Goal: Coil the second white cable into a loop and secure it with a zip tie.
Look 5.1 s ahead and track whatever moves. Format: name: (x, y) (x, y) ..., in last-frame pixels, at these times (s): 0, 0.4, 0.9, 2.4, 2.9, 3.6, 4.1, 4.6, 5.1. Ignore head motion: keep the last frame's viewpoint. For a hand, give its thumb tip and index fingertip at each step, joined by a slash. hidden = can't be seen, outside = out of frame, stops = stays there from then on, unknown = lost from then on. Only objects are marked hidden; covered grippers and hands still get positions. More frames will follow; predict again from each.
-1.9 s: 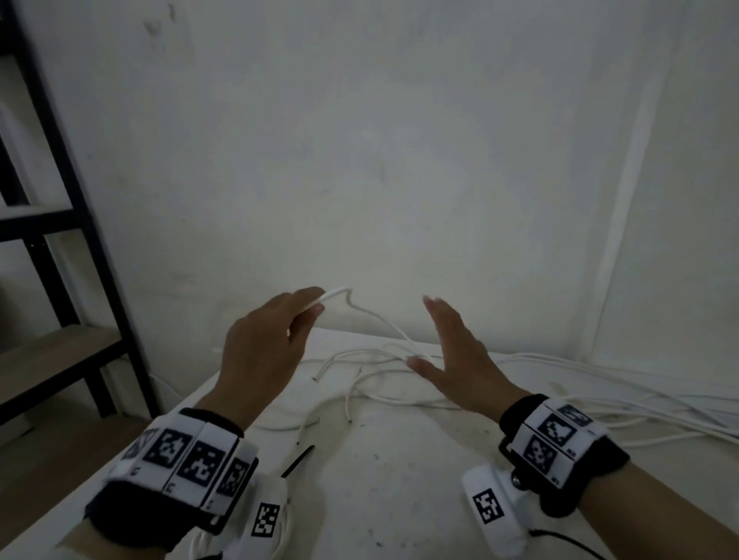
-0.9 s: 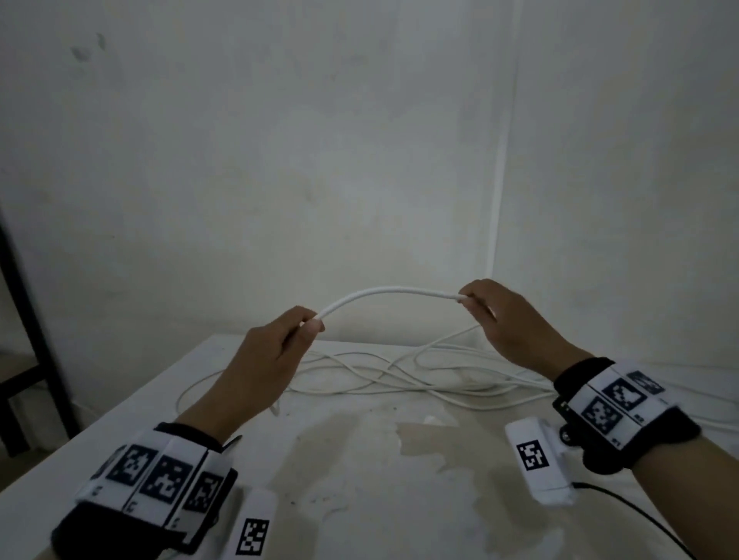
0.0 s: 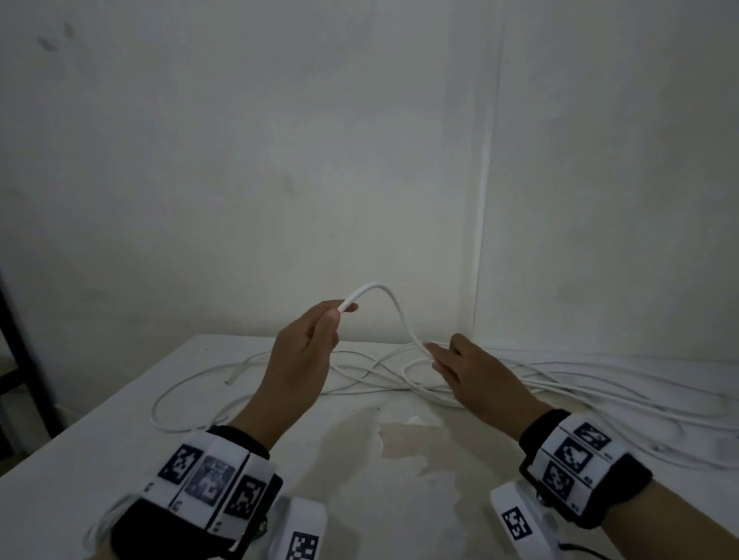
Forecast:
white cable: (404, 323) (423, 335) (420, 386) (440, 421) (443, 421) (431, 422) (434, 423) (439, 418) (438, 430)
left hand: (325, 304)/(356, 306) (366, 305)/(389, 304) (417, 327)/(435, 336) (407, 337)/(416, 357) (414, 333)/(418, 349) (370, 365)/(384, 379) (402, 375)/(398, 381) (404, 354)/(405, 375) (402, 361)/(402, 401)
right hand: (436, 364)/(432, 353) (472, 408)/(447, 370) (462, 392)/(444, 394) (434, 341)/(423, 356) (436, 342)/(432, 359) (437, 352)/(437, 368) (437, 351)/(442, 367) (445, 351)/(448, 366) (452, 359)/(455, 375)

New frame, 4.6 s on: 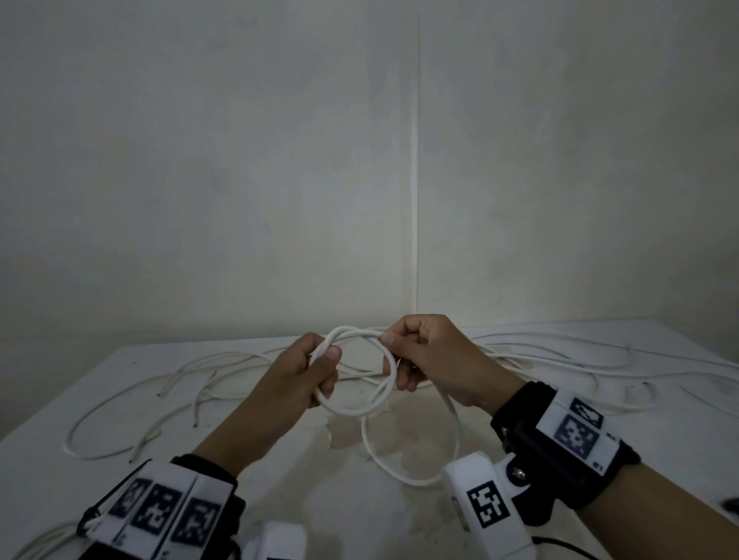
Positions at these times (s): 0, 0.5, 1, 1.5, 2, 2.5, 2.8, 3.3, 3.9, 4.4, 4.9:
white cable: (375, 404) (374, 416) (370, 393) (310, 343) (293, 372) (325, 393) (343, 383) (346, 379) (349, 380) (277, 334) (280, 339)
left hand: (337, 344)/(338, 366) (335, 351)/(337, 392) (319, 333)/(330, 361) (253, 322)/(252, 347) (263, 317)/(271, 346) (321, 359)/(327, 387) (328, 351)/(337, 388) (323, 342)/(327, 372) (332, 332)/(324, 367) (229, 300)/(234, 326) (244, 307)/(259, 334)
right hand: (378, 336)/(382, 352) (386, 343)/(389, 359) (388, 333)/(390, 345) (415, 325)/(410, 324) (325, 415)/(331, 416) (319, 381)/(331, 372) (341, 340)/(349, 345) (355, 332)/(356, 362) (359, 330)/(358, 355) (385, 359)/(368, 330) (332, 407)/(332, 407)

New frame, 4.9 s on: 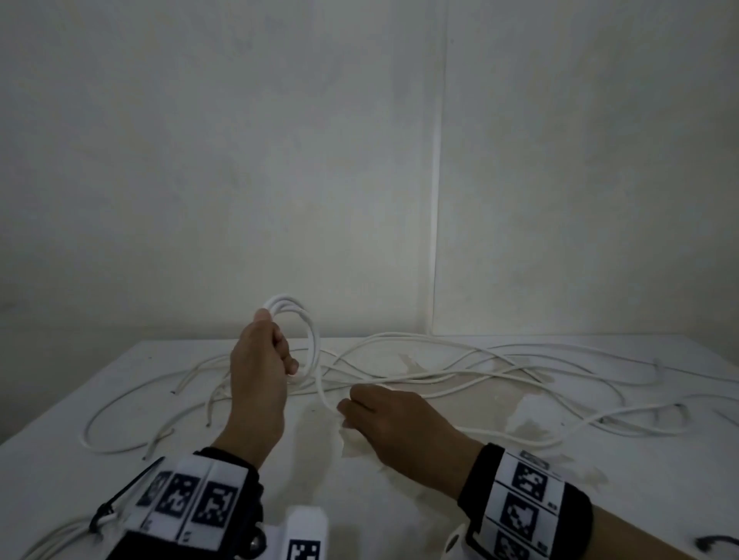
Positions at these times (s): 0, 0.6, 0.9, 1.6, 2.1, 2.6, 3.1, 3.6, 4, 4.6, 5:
white cable: (297, 343) (361, 414) (371, 419) (356, 359) (359, 367) (370, 379) (362, 373) (265, 337) (272, 346) (348, 394) (361, 407)
left hand: (263, 309)/(277, 338) (355, 366)/(358, 402) (368, 361)/(363, 406) (318, 317)/(324, 354) (322, 327)/(335, 367) (336, 331)/(347, 375) (328, 325)/(328, 363) (215, 302)/(222, 334) (245, 312)/(255, 345) (331, 341)/(343, 392) (351, 340)/(347, 392)
right hand: (348, 416)/(347, 415) (351, 381)/(359, 372) (377, 352)/(377, 356) (384, 329)/(363, 343) (383, 331)/(368, 348) (387, 329)/(377, 353) (392, 332)/(384, 362) (418, 364)/(406, 360) (364, 412)/(347, 410) (343, 353)/(344, 357) (361, 337)/(358, 350)

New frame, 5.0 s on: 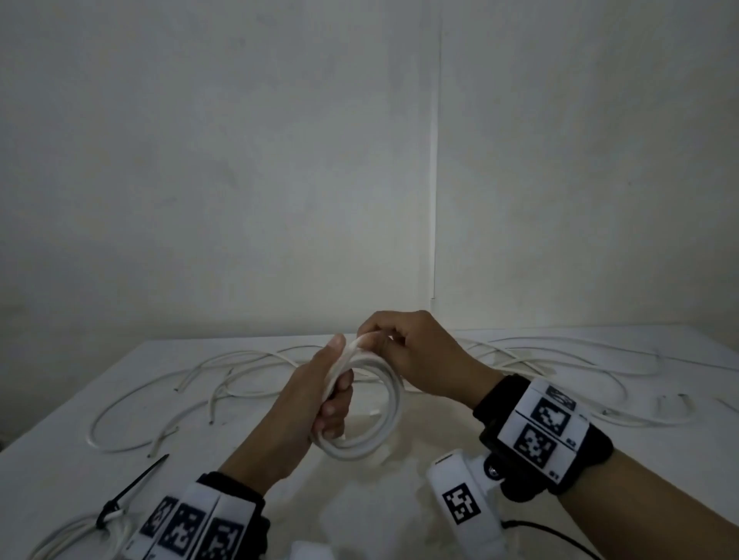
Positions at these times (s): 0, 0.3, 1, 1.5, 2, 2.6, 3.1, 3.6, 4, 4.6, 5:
white cable: (358, 402) (358, 389) (360, 376) (299, 352) (256, 335) (354, 418) (380, 423) (372, 398) (359, 391) (358, 394) (364, 403)
left hand: (347, 336)/(343, 387) (327, 331)/(325, 374) (330, 328)/(333, 367) (251, 314)/(259, 348) (211, 302)/(220, 333) (352, 347)/(359, 396) (370, 358)/(366, 411) (341, 342)/(339, 391) (322, 337)/(323, 379) (320, 335)/(323, 383) (321, 342)/(328, 395)
right hand: (358, 332)/(355, 345) (364, 328)/(352, 361) (375, 331)/(362, 348) (410, 349)/(388, 332) (349, 411)/(347, 408) (332, 402)/(353, 387) (374, 343)/(378, 344) (390, 342)/(381, 336) (383, 330)/(366, 365) (368, 369)/(360, 375) (372, 360)/(351, 381)

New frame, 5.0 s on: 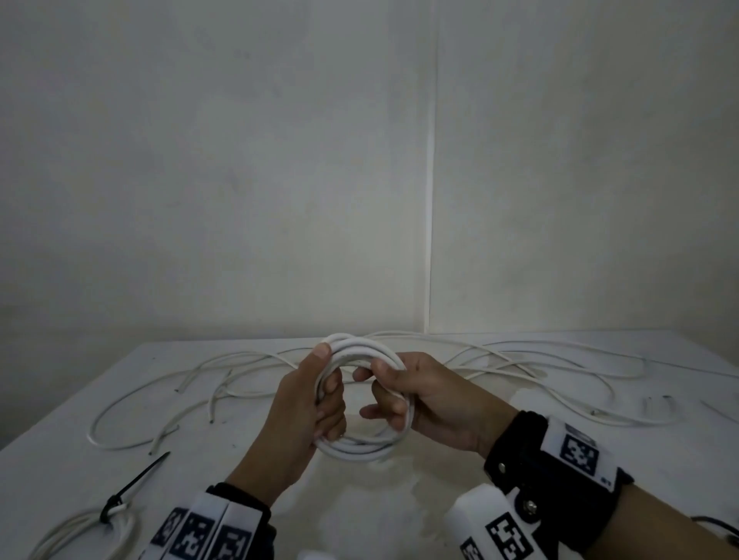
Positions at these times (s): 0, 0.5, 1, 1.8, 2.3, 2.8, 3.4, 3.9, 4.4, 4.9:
white cable: (364, 397) (360, 390) (346, 389) (375, 416) (379, 434) (397, 413) (415, 417) (485, 446) (561, 472) (575, 473)
left hand: (324, 340)/(330, 390) (321, 336)/(328, 382) (308, 338)/(318, 383) (347, 332)/(363, 395) (355, 344)/(376, 410) (359, 354)/(376, 405) (384, 356)/(384, 404) (472, 386)/(466, 417) (549, 425)/(558, 445) (560, 422)/(552, 448)
right hand: (372, 357)/(352, 377) (366, 415)/(354, 372) (367, 401)/(346, 349) (356, 361)/(364, 373) (370, 348)/(374, 382) (406, 336)/(406, 372) (429, 352)/(416, 377) (487, 371)/(471, 391) (577, 404)/(539, 386) (708, 511)/(707, 499)

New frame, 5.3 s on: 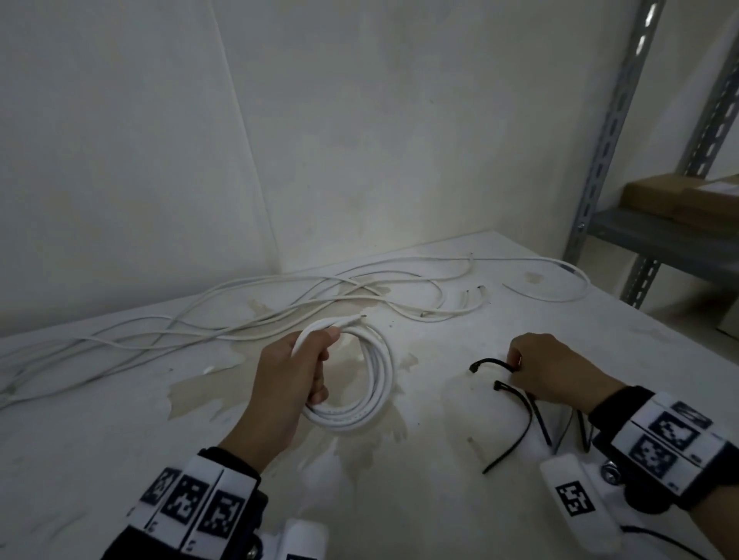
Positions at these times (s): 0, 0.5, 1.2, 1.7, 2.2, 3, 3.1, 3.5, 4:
white cable: (344, 374) (264, 364) (162, 390) (174, 391) (178, 396) (170, 404) (168, 405) (166, 402) (161, 395)
black zip tie: (525, 387) (361, 357) (166, 386) (147, 391) (131, 353) (122, 360) (120, 362) (121, 355) (111, 367)
left hand: (333, 329)/(322, 358) (247, 323)/(245, 354) (139, 352)/(130, 331) (144, 349)/(157, 328) (150, 347)/(169, 328) (130, 339)/(173, 351) (134, 340)/(168, 357) (132, 337)/(164, 361) (117, 329)/(156, 351)
right hand: (514, 375)/(518, 375) (338, 325)/(326, 325) (191, 373)/(195, 358) (173, 378)/(138, 385) (149, 368)/(131, 377) (143, 360)/(141, 386) (142, 358)/(135, 385) (140, 357)/(133, 377) (131, 378)/(147, 390)

